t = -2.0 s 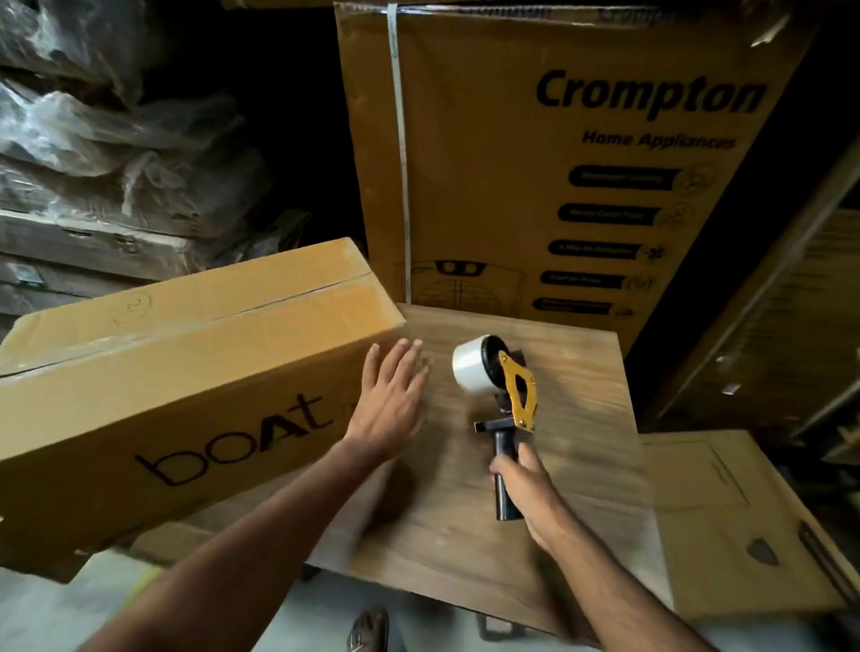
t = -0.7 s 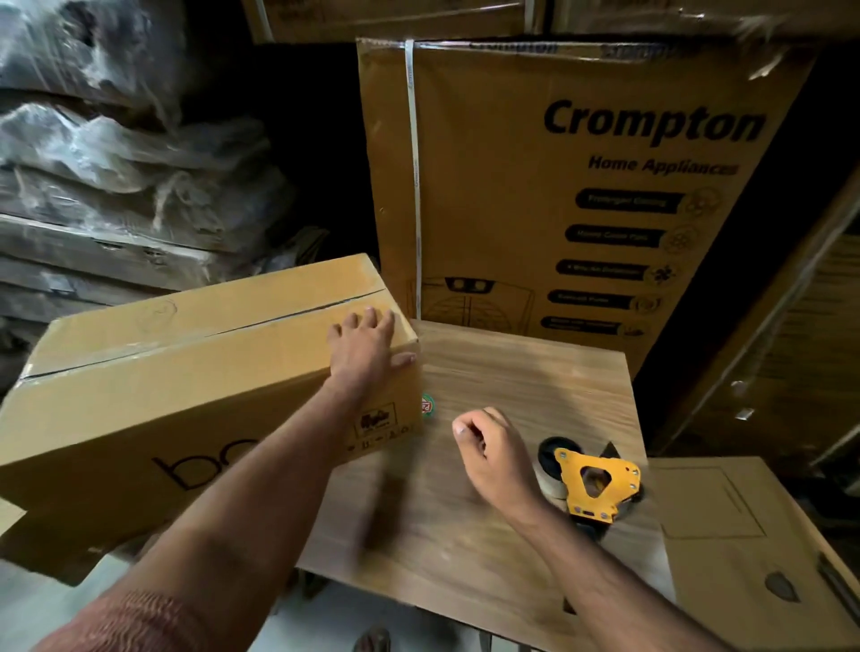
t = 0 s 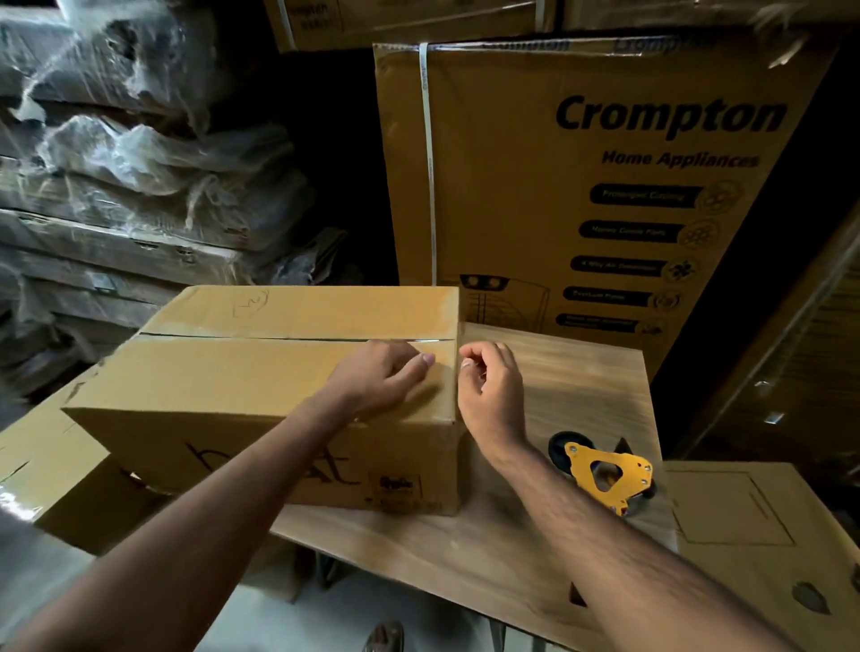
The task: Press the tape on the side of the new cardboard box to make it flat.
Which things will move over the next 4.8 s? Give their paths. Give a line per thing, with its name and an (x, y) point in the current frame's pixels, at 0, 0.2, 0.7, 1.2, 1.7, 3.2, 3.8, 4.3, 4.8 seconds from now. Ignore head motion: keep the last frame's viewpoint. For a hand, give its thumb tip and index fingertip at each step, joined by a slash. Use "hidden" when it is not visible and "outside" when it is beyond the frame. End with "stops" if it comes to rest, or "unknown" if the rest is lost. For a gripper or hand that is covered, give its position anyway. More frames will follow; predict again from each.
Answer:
boAt cardboard box with circled number: (275, 390) (273, 388) (275, 376) (278, 364) (277, 370) (292, 379) (288, 380) (301, 381) (304, 406)
left hand: (434, 353)/(426, 364) (459, 360)/(448, 334) (451, 352)/(443, 329) (444, 360)/(441, 333) (442, 364)/(446, 340) (438, 363)/(427, 349) (453, 370)/(432, 350) (465, 396)/(434, 340) (425, 482)/(421, 411)
right hand: (470, 359)/(463, 350) (460, 323)/(462, 309) (465, 281)/(450, 299) (478, 289)/(486, 286) (463, 360)/(461, 352) (429, 328)/(442, 308) (419, 309)/(439, 286) (419, 294)/(425, 279) (421, 349)/(441, 315)

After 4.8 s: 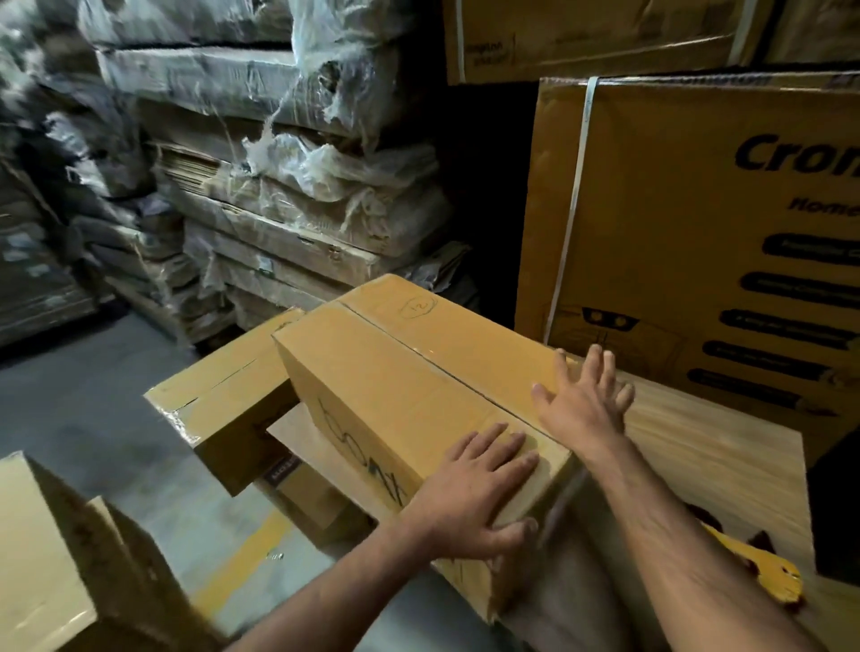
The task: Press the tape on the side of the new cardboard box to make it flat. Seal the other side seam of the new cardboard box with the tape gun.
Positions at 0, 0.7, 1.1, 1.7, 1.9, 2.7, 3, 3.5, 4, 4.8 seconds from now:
yellow and black tape gun: (755, 566) (755, 566) (755, 566) (755, 566) (728, 574) (687, 372) (605, 319) (578, 305) (589, 284) (575, 286)
boAt cardboard box with circled number: (419, 410) (421, 405) (418, 394) (395, 373) (385, 373) stops
left hand: (533, 518)/(538, 446) (290, 458)/(295, 432) (298, 461)/(291, 413) (389, 445)/(387, 388) (505, 547)/(520, 496) (629, 381)/(608, 295) (686, 288)/(636, 204) (533, 262)/(567, 316) (543, 265)/(548, 275) (533, 270)/(535, 277)
right hand: (541, 381)/(566, 351) (360, 444)/(386, 455) (368, 466)/(377, 433) (512, 513)/(534, 482) (623, 578)/(662, 562) (670, 429)/(679, 427) (600, 395)/(599, 389) (583, 357)/(584, 348) (575, 321)/(575, 317) (566, 307)/(570, 315)

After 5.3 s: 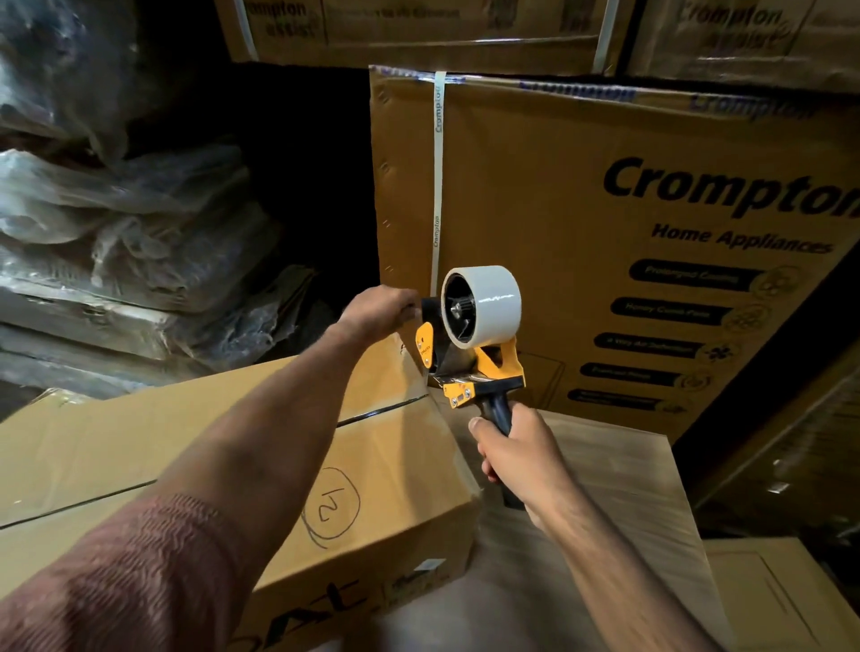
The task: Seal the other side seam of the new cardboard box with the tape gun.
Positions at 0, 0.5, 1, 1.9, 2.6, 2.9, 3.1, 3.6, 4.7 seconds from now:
yellow and black tape gun: (474, 360) (457, 374) (457, 376) (457, 375) (503, 446) (537, 512) (537, 520) (541, 541) (529, 551)
left hand: (414, 305)/(412, 310) (403, 315)/(400, 320) (389, 338)/(380, 346) (412, 334)/(391, 345) (424, 365)/(403, 339) (429, 374)/(435, 372) (446, 455)/(463, 432) (456, 511)/(452, 464) (450, 505)/(453, 430)
right hand: (473, 416)/(479, 427) (457, 427)/(465, 440) (459, 437)/(466, 446) (458, 433)/(464, 442) (497, 515)/(505, 528) (529, 605)/(536, 608) (523, 605)/(530, 617) (541, 636)/outside (503, 644)/outside

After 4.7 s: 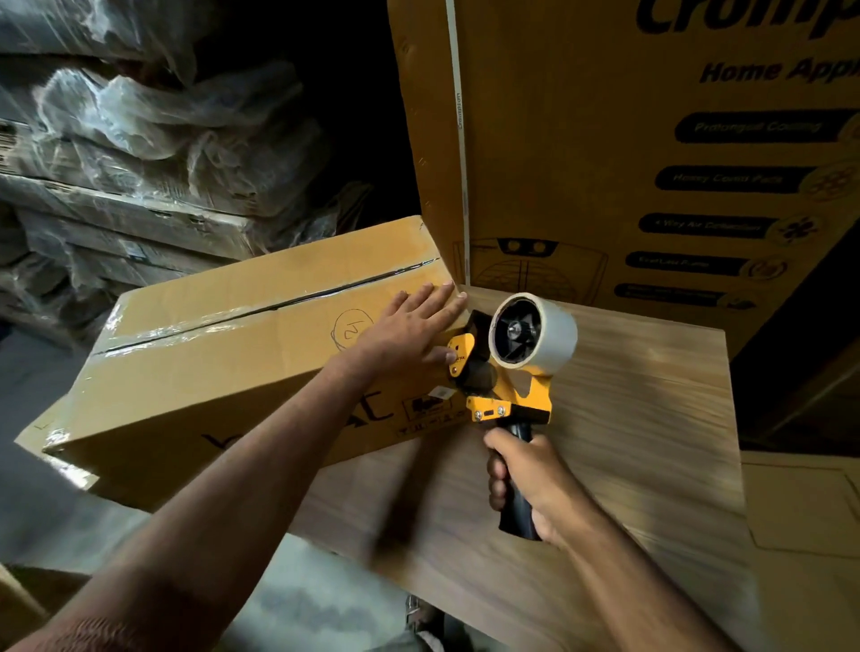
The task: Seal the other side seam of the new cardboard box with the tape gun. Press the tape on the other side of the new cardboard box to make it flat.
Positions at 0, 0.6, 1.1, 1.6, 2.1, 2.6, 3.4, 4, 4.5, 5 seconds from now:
yellow and black tape gun: (512, 379) (544, 409) (672, 495) (687, 491) stops
boAt cardboard box with circled number: (262, 356) (262, 356) (262, 356) (262, 356) (257, 373) (307, 364) (305, 357) stops
left hand: (455, 351)/(461, 291) (483, 386)/(484, 332) (563, 519)/(577, 489) (526, 343)/(527, 317) (478, 341)/(453, 276) (476, 348)/(465, 328) (466, 357)/(455, 321) (463, 357)/(455, 326) (479, 378)/(469, 329) (473, 417)/(472, 322)
right hand: (483, 445)/(500, 455) (530, 473)/(531, 473) (620, 557)/(658, 562) (581, 425)/(582, 427) (490, 359)/(489, 360) (525, 331)/(516, 318) (510, 270)/(504, 281) (492, 329)/(494, 299) (492, 326)/(495, 297) (482, 355)/(475, 331)

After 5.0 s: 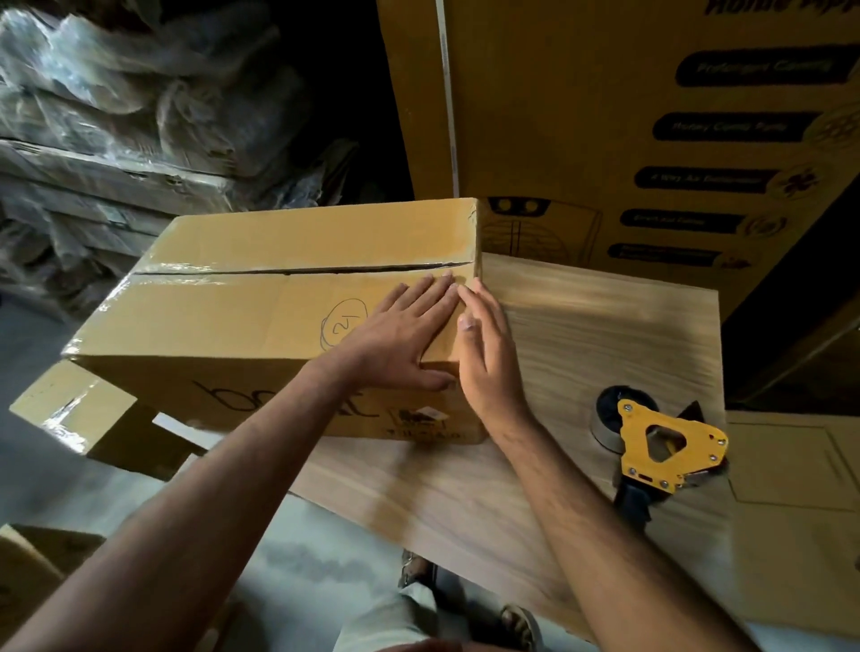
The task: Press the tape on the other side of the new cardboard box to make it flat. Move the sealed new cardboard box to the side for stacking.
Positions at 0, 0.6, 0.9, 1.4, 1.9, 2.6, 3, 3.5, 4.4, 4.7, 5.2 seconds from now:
boAt cardboard box with circled number: (289, 319) (283, 319) (289, 319) (288, 315) (291, 316) (310, 328) (302, 326) (319, 325) (322, 367) (322, 366) (278, 368)
left hand: (457, 376)/(456, 280) (441, 305)/(432, 269) (446, 313)/(440, 270) (448, 309)/(444, 268) (461, 304)/(457, 263) (442, 302)/(437, 277) (422, 326)/(427, 291) (329, 395)/(341, 366) (163, 478)/(129, 431) (166, 479)/(158, 483) (99, 506)/(124, 522)
right hand: (465, 313)/(460, 290) (463, 359)/(446, 324) (461, 252)/(456, 233) (449, 195)/(459, 178) (457, 209)/(472, 198) (456, 319)/(472, 274) (435, 340)/(466, 294) (360, 459)/(394, 412) (219, 524)/(250, 467) (353, 462)/(402, 416) (320, 440)/(349, 422)

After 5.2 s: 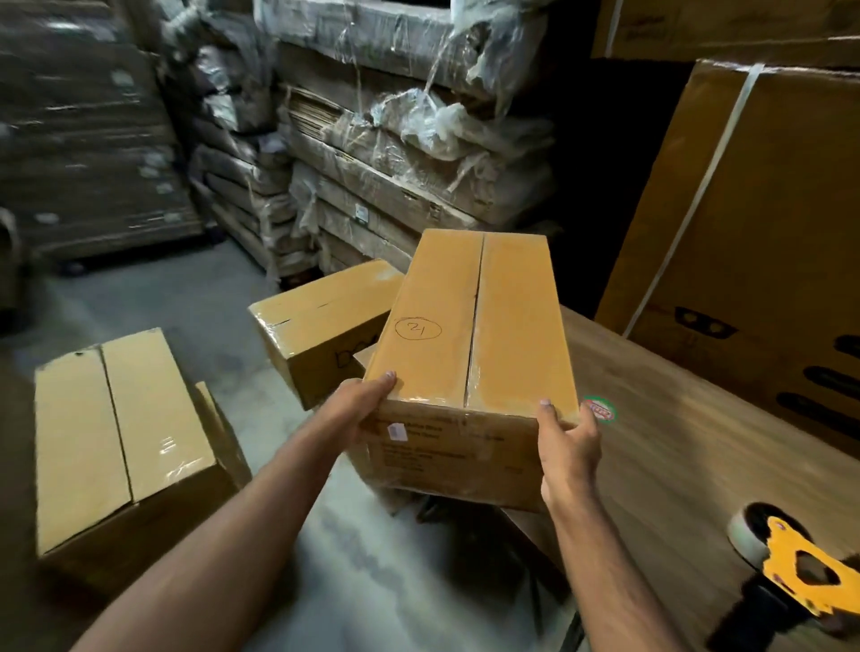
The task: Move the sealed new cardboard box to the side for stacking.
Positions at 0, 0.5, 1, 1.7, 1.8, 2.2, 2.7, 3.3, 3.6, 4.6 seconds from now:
boAt cardboard box with circled number: (470, 356) (336, 289) (329, 248) (360, 264) (363, 256) (366, 248) stops
plain-topped cardboard box: (124, 450) (124, 450) (124, 450) (124, 450) (124, 450) (124, 450) (124, 450) (122, 424) (108, 429) (154, 289)
left hand: (396, 372)/(388, 393) (269, 302)/(273, 328) (274, 241)/(281, 261) (335, 272)/(317, 277) (350, 263)/(348, 267) (352, 267)/(364, 261) (319, 269)/(326, 259) (125, 502)/(121, 503) (43, 537)/(11, 568) (57, 414)/(82, 408)
right hand: (544, 401)/(558, 402) (391, 284)/(407, 285) (365, 230)/(376, 229) (388, 258)/(390, 251) (379, 254)/(387, 249) (370, 259)/(379, 250) (351, 278)/(351, 274) (231, 467)/(230, 442) (177, 473)/(203, 439) (254, 358)/(272, 335)

